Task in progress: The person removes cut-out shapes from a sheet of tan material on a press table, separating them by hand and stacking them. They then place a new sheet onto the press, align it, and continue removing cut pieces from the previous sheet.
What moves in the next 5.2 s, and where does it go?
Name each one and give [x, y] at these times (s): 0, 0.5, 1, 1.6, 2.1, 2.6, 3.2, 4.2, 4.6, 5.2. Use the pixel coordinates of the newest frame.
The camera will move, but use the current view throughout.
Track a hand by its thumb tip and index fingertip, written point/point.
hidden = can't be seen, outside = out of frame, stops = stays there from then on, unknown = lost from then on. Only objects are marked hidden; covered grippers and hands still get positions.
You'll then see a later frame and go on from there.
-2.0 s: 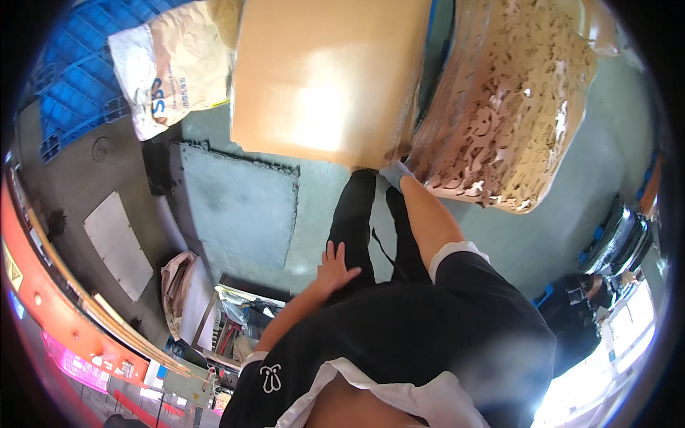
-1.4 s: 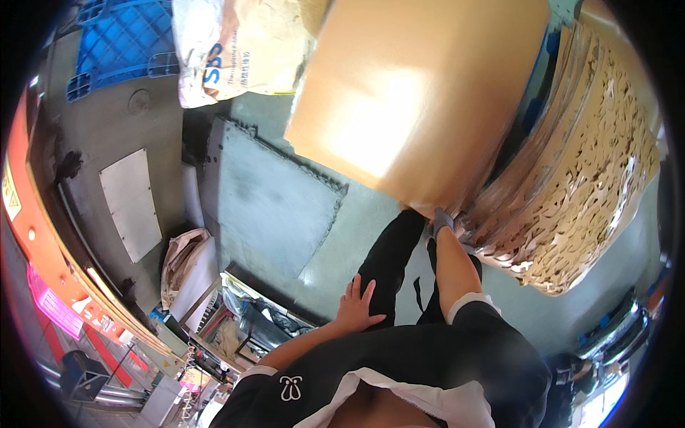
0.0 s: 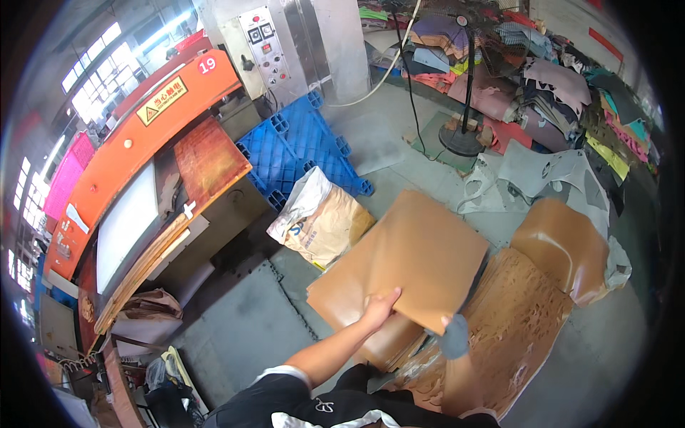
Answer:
tan leather sheet: [426, 257] [309, 380] [235, 376] [109, 268] [151, 259] [160, 255] [152, 215] [146, 194] [150, 196] [142, 197]
left hand: [396, 289]/[400, 298] [248, 384]/[273, 388] [161, 394]/[155, 385] [72, 341]/[77, 335] [121, 269]/[113, 260] [124, 235]/[119, 233] [133, 203]/[132, 195] [140, 204]/[140, 194] [125, 216]/[125, 207] [112, 235]/[110, 228]
right hand: [441, 321]/[434, 318] outside outside/[137, 417] [49, 211]/[52, 201] [131, 234]/[129, 220] [140, 202]/[144, 198] [103, 231]/[106, 226] [122, 219]/[125, 212] [142, 194]/[146, 184] [138, 192]/[141, 181]

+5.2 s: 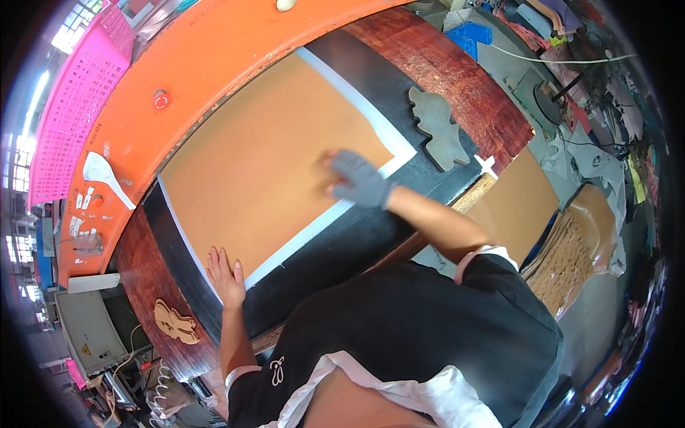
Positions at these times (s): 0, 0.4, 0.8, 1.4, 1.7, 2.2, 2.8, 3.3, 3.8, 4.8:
tan leather sheet: [273, 166] [268, 165] [259, 168] stops
grey shaped cutting die: [439, 128] [433, 109] [430, 103] [208, 233] [209, 240] [214, 241] [212, 245] [202, 254] stops
sliding wooden press table with black mat: [332, 244] [332, 244] [332, 244] [332, 244] [332, 244] [332, 244] [332, 244] [332, 244] [299, 249] [263, 294]
left hand: [237, 262]/[221, 248] [236, 262]/[218, 258] [238, 284]/[231, 281] [237, 289]/[234, 285] [233, 283]/[230, 278] [196, 211]/[191, 202] [188, 209]/[194, 200] [198, 276]/[196, 268] [248, 321]/[247, 330] [241, 292]/[224, 280]
right hand: [337, 183]/[336, 158] [426, 133]/[444, 105] [419, 119]/[430, 91] [212, 244]/[215, 208] [232, 245]/[235, 218] [246, 265]/[246, 255] [248, 264]/[247, 257] [293, 281]/[287, 270] [317, 274]/[322, 273] [243, 261]/[241, 243]

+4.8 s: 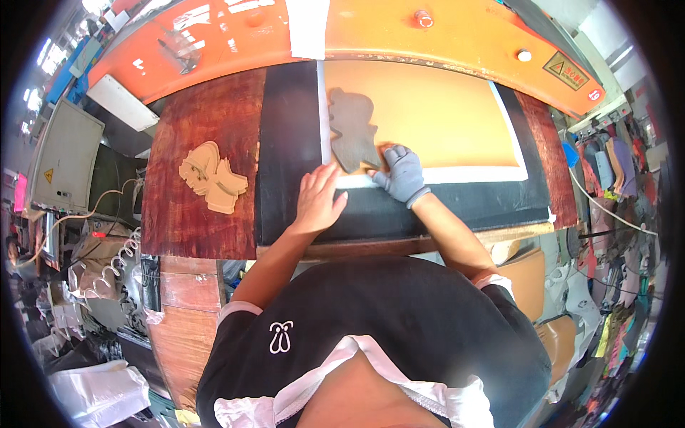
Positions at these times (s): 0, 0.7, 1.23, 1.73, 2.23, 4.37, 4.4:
grey shaped cutting die: [353, 128] [354, 128] [352, 127] [352, 127] hidden [353, 244] [357, 243]
sliding wooden press table with black mat: [396, 212] [396, 212] [396, 212] [407, 206] [419, 180] [389, 331] [389, 331]
left hand: [342, 199]/[337, 175] [347, 199]/[346, 177] [344, 210]/[344, 188] [337, 227]/[329, 230] [338, 199]/[329, 204] [342, 305]/[331, 288] [342, 305]/[331, 289]
right hand: [374, 172]/[387, 155] [384, 176]/[389, 167] [410, 215]/[413, 203] [416, 226]/[422, 224] [547, 144]/[540, 147] [360, 286]/[370, 257] [367, 284]/[377, 255]

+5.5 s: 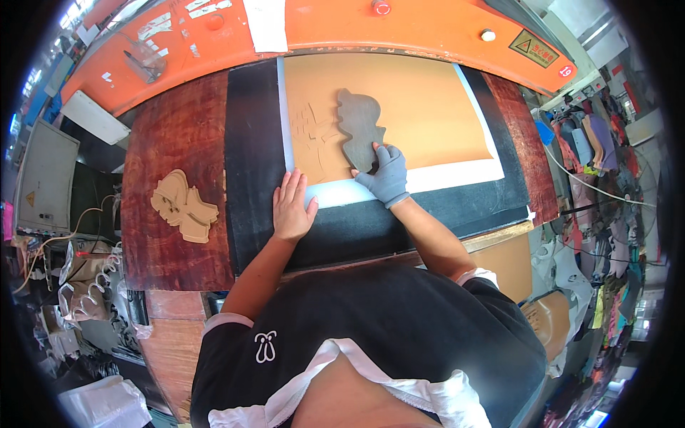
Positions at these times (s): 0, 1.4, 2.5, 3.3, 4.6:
grey shaped cutting die: [360, 128] hidden hidden [352, 99] [397, 120]
sliding wooden press table with black mat: [375, 227] [383, 67] [384, 67] [414, 197] [414, 197]
left hand: [314, 200]/[303, 177] [316, 92]/[308, 95] [314, 97]/[305, 104] [339, 184]/[331, 173] [362, 203]/[365, 172]
right hand: [355, 173]/[376, 145] [476, 39]/[474, 43] [402, 98]/[404, 101] [342, 141]/[362, 114] [392, 159]/[410, 138]

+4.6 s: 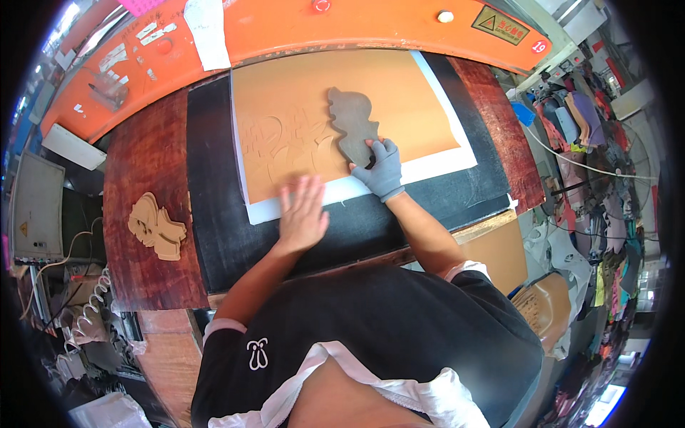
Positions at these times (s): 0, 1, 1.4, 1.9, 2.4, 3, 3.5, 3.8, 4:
grey shaped cutting die: [352, 125] [344, 72] [344, 72] [344, 72] [344, 72] [344, 72] [344, 72] [348, 115] [358, 116]
sliding wooden press table with black mat: [362, 223] [362, 223] [359, 117] [351, 54] [352, 41] [364, 63] [371, 170] [403, 204] [403, 204]
left hand: [324, 214]/[322, 184] [333, 185]/[338, 169] [308, 123]/[312, 108] [297, 93]/[289, 96] [289, 87]/[283, 90] [305, 115]/[295, 119] [337, 211]/[331, 209] [347, 190]/[337, 161] [348, 198]/[338, 170]
right hand: [352, 166]/[369, 141] [388, 205]/[396, 194] [353, 163]/[361, 163] [431, 26]/[427, 33] [359, 80]/[365, 81] [377, 107]/[383, 109] [368, 145]/[382, 124] [341, 160]/[361, 128] [356, 158]/[371, 135]

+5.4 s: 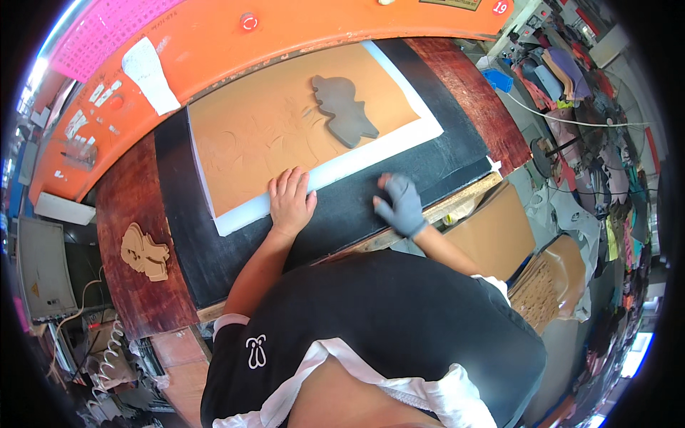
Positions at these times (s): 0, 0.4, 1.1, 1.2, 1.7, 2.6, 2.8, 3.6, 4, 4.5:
grey shaped cutting die: [342, 110] [342, 110] [342, 110] [342, 110] [342, 110] [342, 110] [326, 103] [370, 98] [370, 100] [376, 102]
sliding wooden press table with black mat: [348, 209] [324, 99] [301, 47] [301, 37] [306, 51] [330, 165] [364, 190] stops
left hand: [312, 193]/[304, 174] [287, 142]/[280, 133] [265, 104]/[257, 108] [262, 104]/[254, 109] [258, 102]/[251, 109] [321, 209]/[314, 208] [334, 188]/[323, 161] [338, 194]/[326, 162] [338, 193]/[326, 162] [334, 188]/[331, 164]
right hand: [374, 202]/[381, 184] [326, 171]/[330, 165] [330, 59]/[333, 61] [316, 80]/[321, 78] [313, 88]/[319, 86] [341, 134]/[357, 108] [328, 141]/[347, 110] [373, 135]/[388, 109] [372, 138]/[387, 112] [401, 180]/[413, 160]

